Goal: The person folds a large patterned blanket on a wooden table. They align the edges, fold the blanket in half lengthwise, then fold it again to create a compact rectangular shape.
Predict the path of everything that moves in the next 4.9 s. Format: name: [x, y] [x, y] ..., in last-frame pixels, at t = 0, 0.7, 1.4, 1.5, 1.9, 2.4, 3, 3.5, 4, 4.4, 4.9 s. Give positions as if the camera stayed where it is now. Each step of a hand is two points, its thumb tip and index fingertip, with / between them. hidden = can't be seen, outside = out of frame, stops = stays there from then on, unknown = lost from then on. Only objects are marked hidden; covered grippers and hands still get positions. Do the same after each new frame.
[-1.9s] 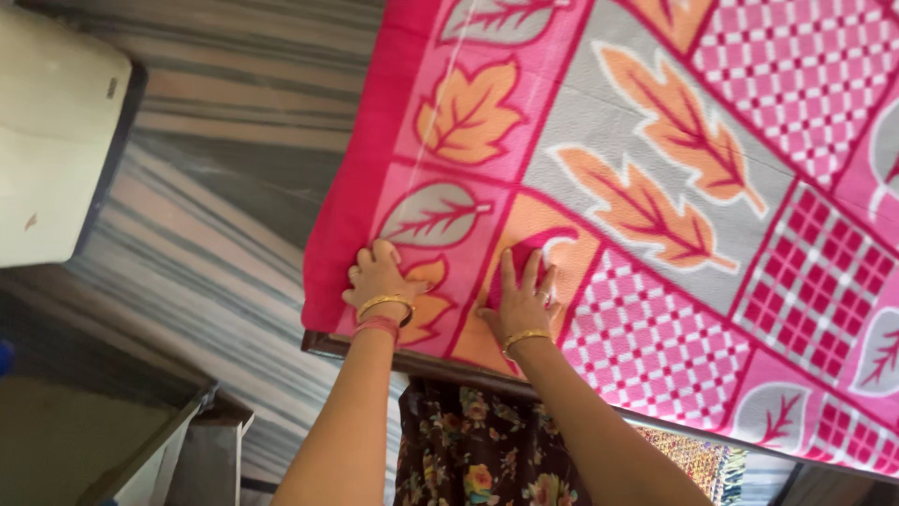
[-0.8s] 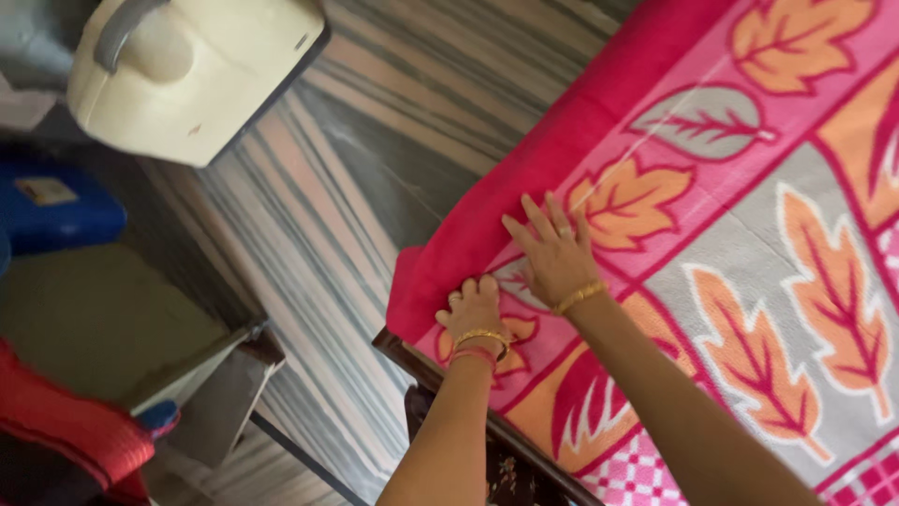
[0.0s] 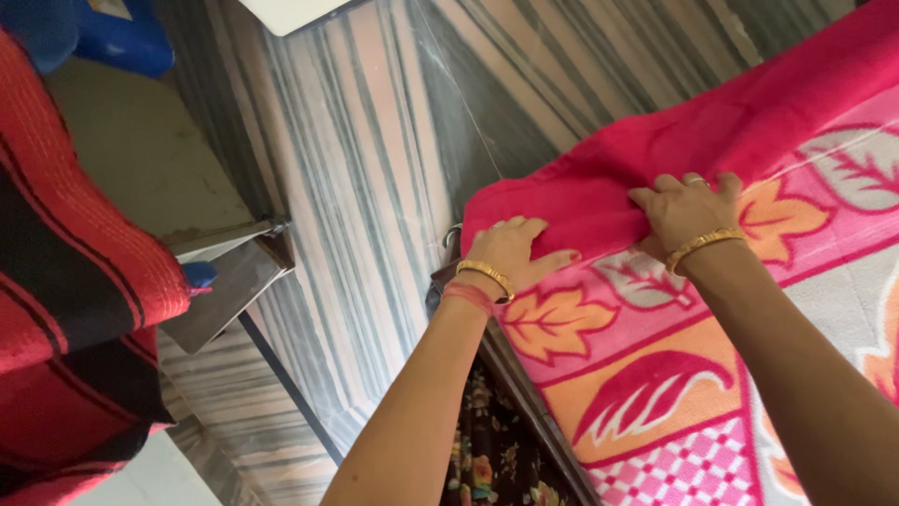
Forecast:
pink leaf-patterned blanket: [688, 323] [748, 352] [801, 308] [801, 308] [889, 335] outside outside [880, 293] outside outside outside
left hand: [570, 255]/[545, 216] [575, 384]/[574, 339] [553, 294]/[528, 264] [628, 287]/[615, 239] [646, 297]/[664, 220] [644, 291]/[661, 221] [642, 286]/[669, 220] [721, 138]/[699, 139] [811, 77]/[765, 76] [894, 103]/[840, 73] outside/[879, 80]
right hand: [635, 252]/[634, 194] [731, 308]/[753, 246] [686, 301]/[730, 257] [687, 302]/[744, 255] [659, 275]/[742, 225] [665, 267]/[741, 222] [674, 269]/[746, 223] [679, 263]/[736, 226] [701, 103]/[788, 135] [741, 145]/[821, 140] [691, 131]/[764, 109]

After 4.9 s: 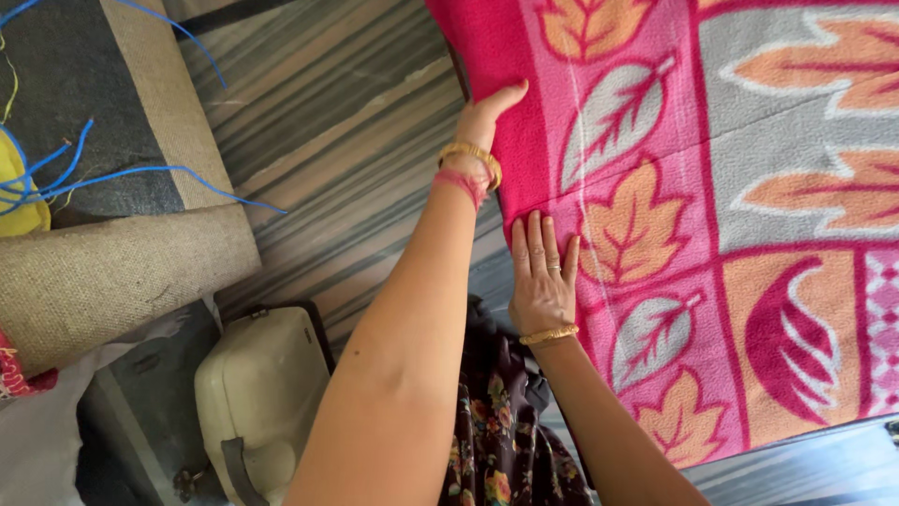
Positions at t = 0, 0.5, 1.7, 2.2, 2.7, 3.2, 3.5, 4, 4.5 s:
pink leaf-patterned blanket: [702, 218] [721, 130] outside outside outside outside outside outside outside
left hand: [516, 86]/[522, 84] [411, 23]/[389, 33] outside outside outside outside outside outside outside
right hand: [525, 280]/[523, 221] [527, 201]/[542, 169] outside outside outside outside outside outside outside

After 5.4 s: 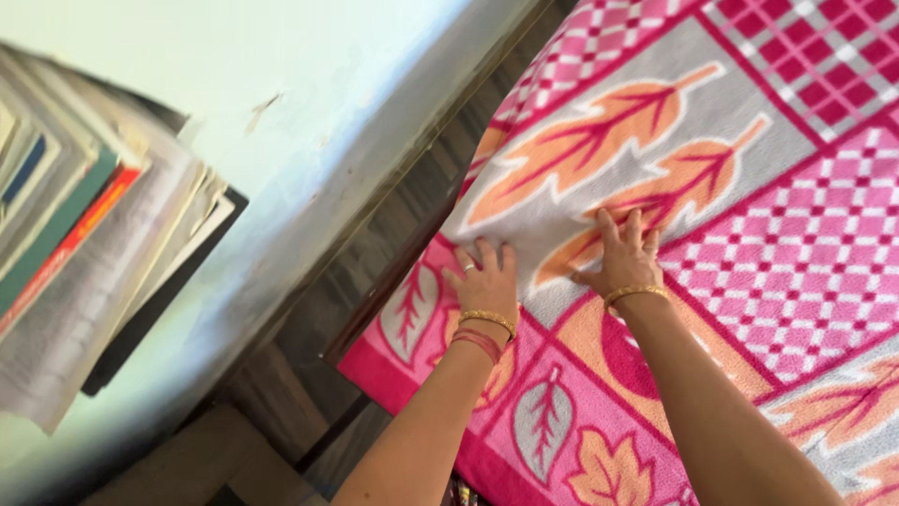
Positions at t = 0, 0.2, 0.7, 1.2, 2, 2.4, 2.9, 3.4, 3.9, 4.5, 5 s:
pink leaf-patterned blanket: [674, 253] [693, 237] [714, 210] [758, 168] [818, 82] [875, 48] [843, 86] [640, 323] stops
left hand: [508, 279]/[503, 240] [532, 246]/[513, 237] [599, 122]/[558, 96] [597, 103]/[555, 93] outside outside outside [670, 102]/[692, 50] [664, 106]/[685, 58] [526, 287]/[536, 251] [481, 347]/[486, 313]
right hand: [560, 277]/[601, 206] [560, 271]/[604, 204] [570, 268]/[605, 204] [650, 155]/[693, 128] [691, 112]/[736, 108] [689, 115]/[733, 111] [688, 116]/[732, 111] [686, 119]/[730, 110] [684, 115]/[738, 102] [520, 313]/[548, 275] [494, 394]/[509, 361]

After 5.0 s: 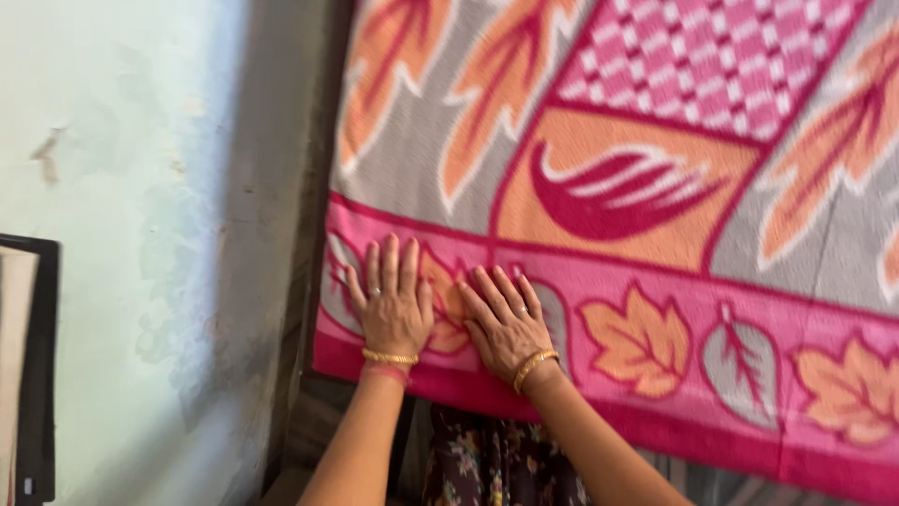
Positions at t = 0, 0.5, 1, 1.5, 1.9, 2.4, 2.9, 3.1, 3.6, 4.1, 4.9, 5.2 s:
pink leaf-patterned blanket: [618, 225] [618, 225] [618, 225] [618, 225] [618, 225] outside outside outside [660, 12] outside [638, 213] [638, 213]
left hand: [428, 281]/[412, 243] [479, 297]/[462, 255] [616, 307]/[618, 258] [615, 283]/[603, 246] [519, 143]/[504, 135] outside outside outside outside outside outside outside
right hand: [469, 320]/[466, 279] [651, 345]/[695, 306] [804, 372]/[884, 368] [752, 320]/[782, 305] [585, 140]/[631, 83] [559, 150]/[627, 68] [553, 152]/[626, 72] [580, 65]/[625, 44] outside outside outside outside

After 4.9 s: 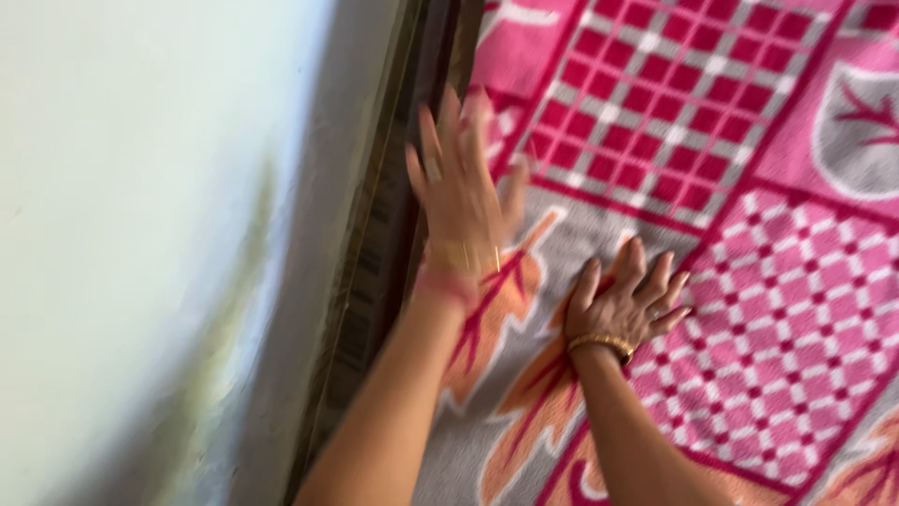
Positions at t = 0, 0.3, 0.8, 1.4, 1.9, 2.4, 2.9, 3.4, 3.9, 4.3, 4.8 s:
left hand: [518, 164]/[471, 108] [500, 319]/[469, 270] [501, 317]/[471, 271] outside/[473, 484] outside outside outside outside unknown
right hand: [593, 263]/[641, 241] [589, 263]/[637, 242] [588, 272]/[639, 244] outside/[566, 468] outside outside outside outside unknown

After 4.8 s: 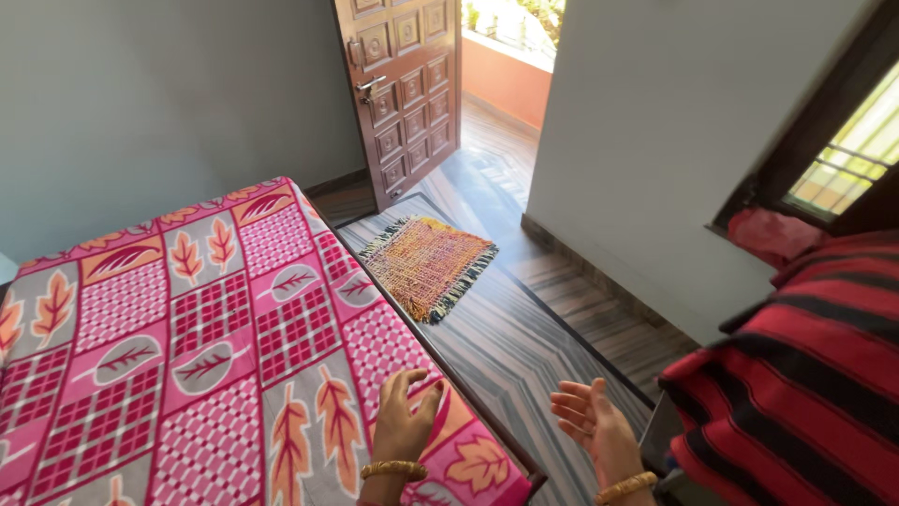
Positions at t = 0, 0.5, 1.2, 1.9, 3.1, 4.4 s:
pink leaf-patterned blanket: [225, 372] [225, 372] [225, 372] [225, 372] [190, 263] [208, 236]
left hand: [436, 388]/[421, 377] [502, 299]/[484, 297] [452, 256]/[435, 262] [360, 163]/[350, 168] [282, 178]/[272, 184] [266, 194]/[239, 208]
right hand: [604, 384]/[565, 390] [620, 284]/[588, 301] [519, 202]/[502, 223] [390, 135]/[385, 147] [289, 188]/[295, 190] [233, 200]/[234, 204]

